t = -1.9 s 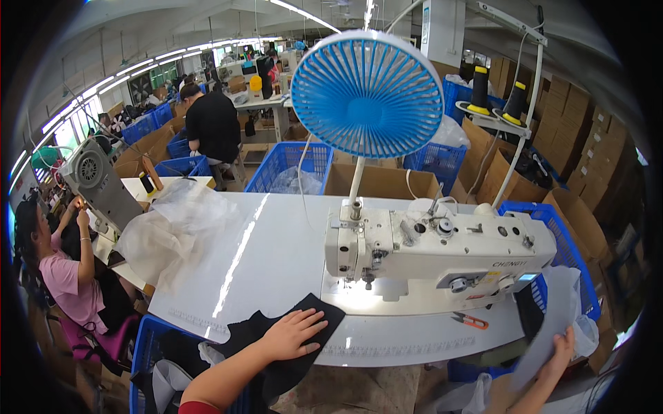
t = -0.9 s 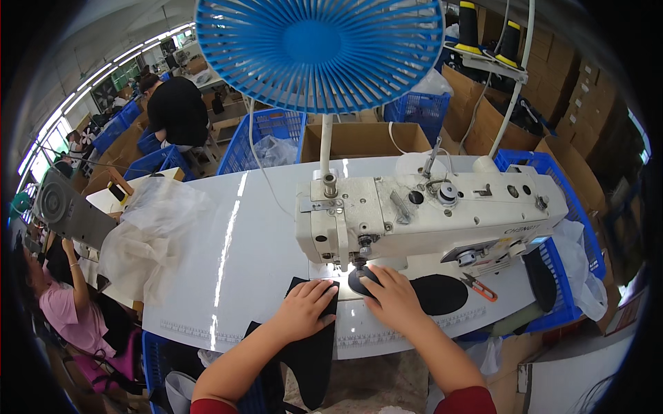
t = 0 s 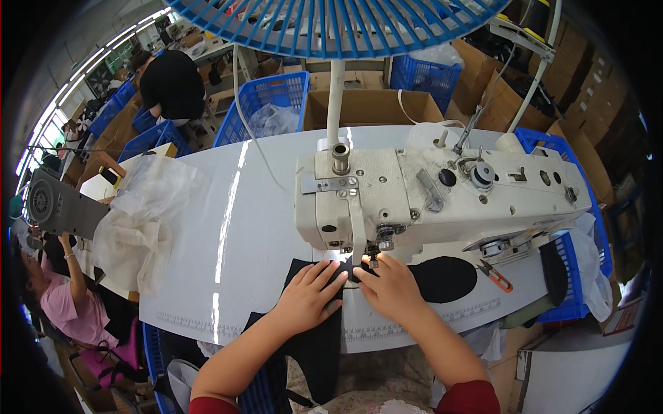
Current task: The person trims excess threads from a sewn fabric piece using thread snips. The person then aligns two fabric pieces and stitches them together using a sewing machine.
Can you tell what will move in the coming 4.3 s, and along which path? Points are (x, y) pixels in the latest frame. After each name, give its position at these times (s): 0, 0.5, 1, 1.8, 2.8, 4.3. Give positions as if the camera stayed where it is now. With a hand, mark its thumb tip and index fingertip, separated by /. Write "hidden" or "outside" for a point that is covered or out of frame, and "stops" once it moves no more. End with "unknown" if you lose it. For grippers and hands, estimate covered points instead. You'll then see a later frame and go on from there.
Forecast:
large black fabric shoe upper: (311, 331) (314, 326) (316, 322) (314, 319) (310, 321) (297, 309)
black insole-shaped fabric piece: (420, 277) (418, 267) (418, 265) (419, 262) (419, 262) (420, 272)
left hand: (340, 303)/(346, 273) (343, 288)/(345, 260) (347, 285)/(345, 262) (348, 283)/(351, 258) (345, 282)/(346, 258) (351, 290)/(335, 257)
right hand: (366, 284)/(360, 271) (365, 270)/(368, 265) (366, 269)/(371, 268) (483, 270)/(497, 255) (481, 273)/(498, 256) (369, 266)/(377, 262)

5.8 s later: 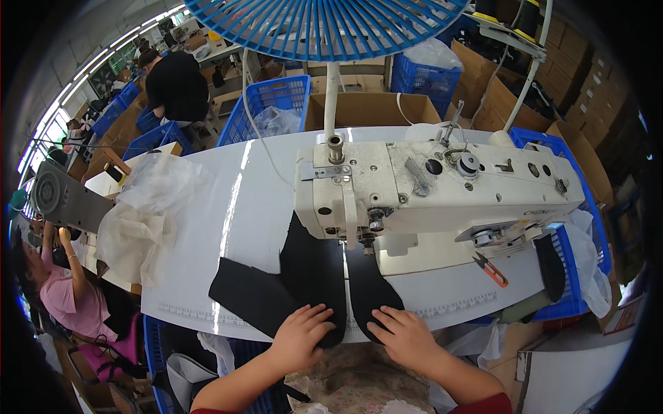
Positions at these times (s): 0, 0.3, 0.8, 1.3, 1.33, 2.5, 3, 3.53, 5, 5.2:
large black fabric shoe upper: (290, 287) (290, 281) (289, 271) (286, 261) (286, 261) (277, 232) (271, 222) (273, 217) (271, 230) (271, 233)
black insole-shaped fabric piece: (371, 290) (372, 287) (371, 278) (370, 270) (370, 270) (368, 251) (364, 251) (363, 251) (365, 245) (366, 245)
left hand: (317, 347)/(333, 326) (318, 342)/(333, 322) (318, 330)/(331, 311) (315, 315)/(332, 300) (315, 315)/(332, 300) (316, 281)/(330, 266) (320, 272)/(330, 256) (303, 275)/(320, 270) (327, 271)/(332, 262) (327, 273)/(328, 270)
right hand: (384, 342)/(373, 325) (382, 333)/(372, 318) (380, 321)/(370, 307) (380, 306)/(369, 292) (380, 305)/(369, 291) (371, 273)/(363, 260) (367, 266)/(361, 254) (377, 267)/(369, 264) (363, 259)/(363, 255) (363, 261)/(364, 257)

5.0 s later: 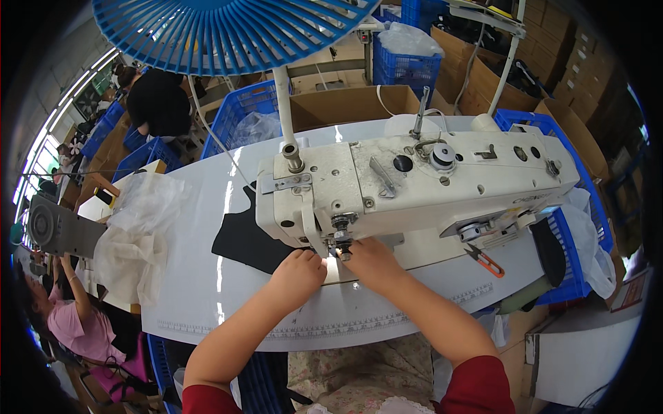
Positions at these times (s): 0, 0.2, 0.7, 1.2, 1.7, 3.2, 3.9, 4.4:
large black fabric shoe upper: (254, 240) (254, 243) (256, 243) (255, 242) (252, 244) (255, 243) (273, 254) (274, 255)
left hand: (315, 276)/(319, 266) (315, 278)/(315, 275) (316, 275)/(319, 264) (320, 273)/(321, 266) (307, 268)/(311, 258) (301, 269)/(312, 251) (317, 282)/(315, 274) (314, 284)/(316, 275)
right hand: (350, 260)/(349, 257) (350, 263)/(350, 259) (345, 266)/(345, 263) (339, 264)/(337, 258) (354, 245)/(352, 241) (359, 260)/(352, 253) (362, 271)/(358, 265) (359, 268)/(353, 264)

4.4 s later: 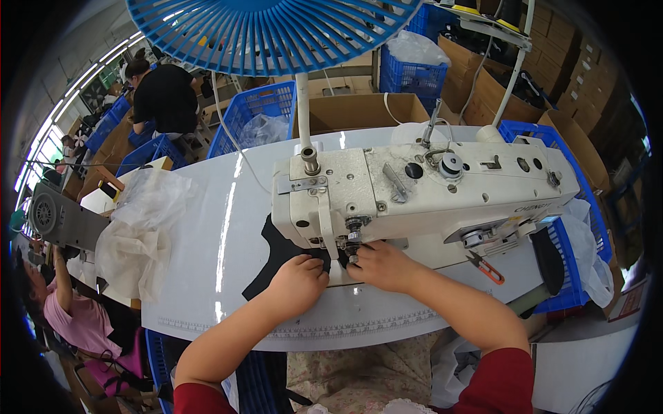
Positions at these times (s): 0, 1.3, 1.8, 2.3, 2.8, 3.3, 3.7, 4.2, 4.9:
black insole-shaped fabric piece: (349, 257) (358, 247) (368, 249) (349, 253) (349, 254) (351, 257) (371, 247) (374, 246) (380, 250)
left hand: (318, 286)/(320, 277) (325, 272)/(325, 263) (296, 287)/(299, 272) (305, 284)/(309, 277) (304, 284)/(306, 278) (313, 283)/(314, 275) (314, 285)/(316, 278) (318, 281)/(318, 276) (314, 290)/(314, 284)
right hand: (363, 271)/(357, 267) (347, 265)/(343, 260) (381, 251)/(377, 237) (361, 272)/(365, 269) (368, 263)/(367, 261) (367, 272)/(360, 265) (361, 271)/(363, 268) (352, 265)/(349, 259) (368, 286)/(368, 281)

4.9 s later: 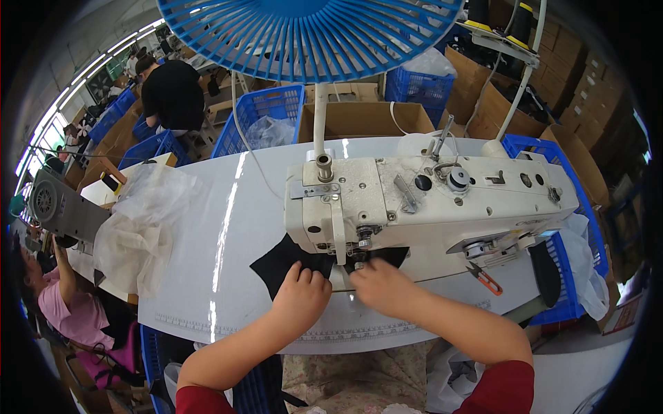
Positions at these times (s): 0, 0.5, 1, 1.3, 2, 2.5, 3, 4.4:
left hand: (317, 295)/(317, 289) (316, 301)/(322, 289) (321, 299)/(327, 283) (325, 288)/(327, 279) (326, 288)/(328, 275) (327, 286)/(328, 274) (328, 281)/(326, 278) (327, 283)/(327, 280)
right hand: (370, 293)/(370, 288) (363, 288)/(362, 283) (362, 285)/(357, 277) (360, 281)/(351, 271) (357, 289)/(356, 281) (356, 287)/(354, 275) (356, 286)/(355, 275) (350, 286)/(350, 272)

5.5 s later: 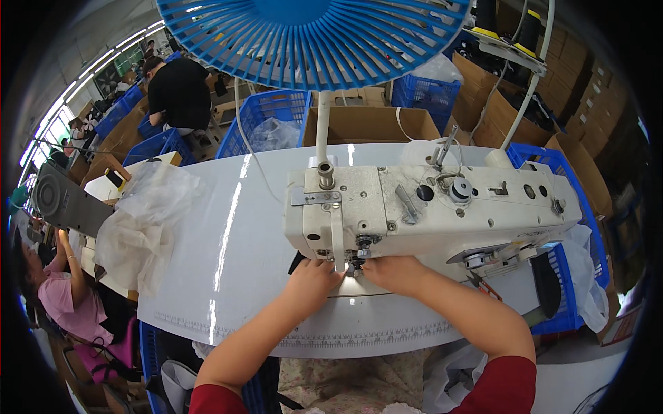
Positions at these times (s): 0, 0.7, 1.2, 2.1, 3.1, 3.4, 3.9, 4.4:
large black fabric shoe upper: (298, 260) (299, 259) (303, 260) (320, 264) stops
black insole-shaped fabric piece: (371, 261) (373, 260) (374, 263) (363, 265) stops
left hand: (330, 281)/(339, 271) (325, 278)/(327, 274) (327, 283)/(329, 275) (323, 278)/(323, 272) (319, 275)/(317, 271) (325, 279)/(322, 278) (310, 274)/(312, 268) (322, 290)/(325, 281)
right hand: (372, 266)/(368, 259) (363, 280)/(362, 276) (354, 286)/(355, 282) (338, 289)/(339, 283) (352, 280)/(353, 279) (349, 284)/(351, 281) (364, 276)/(362, 268) (352, 284)/(356, 284)

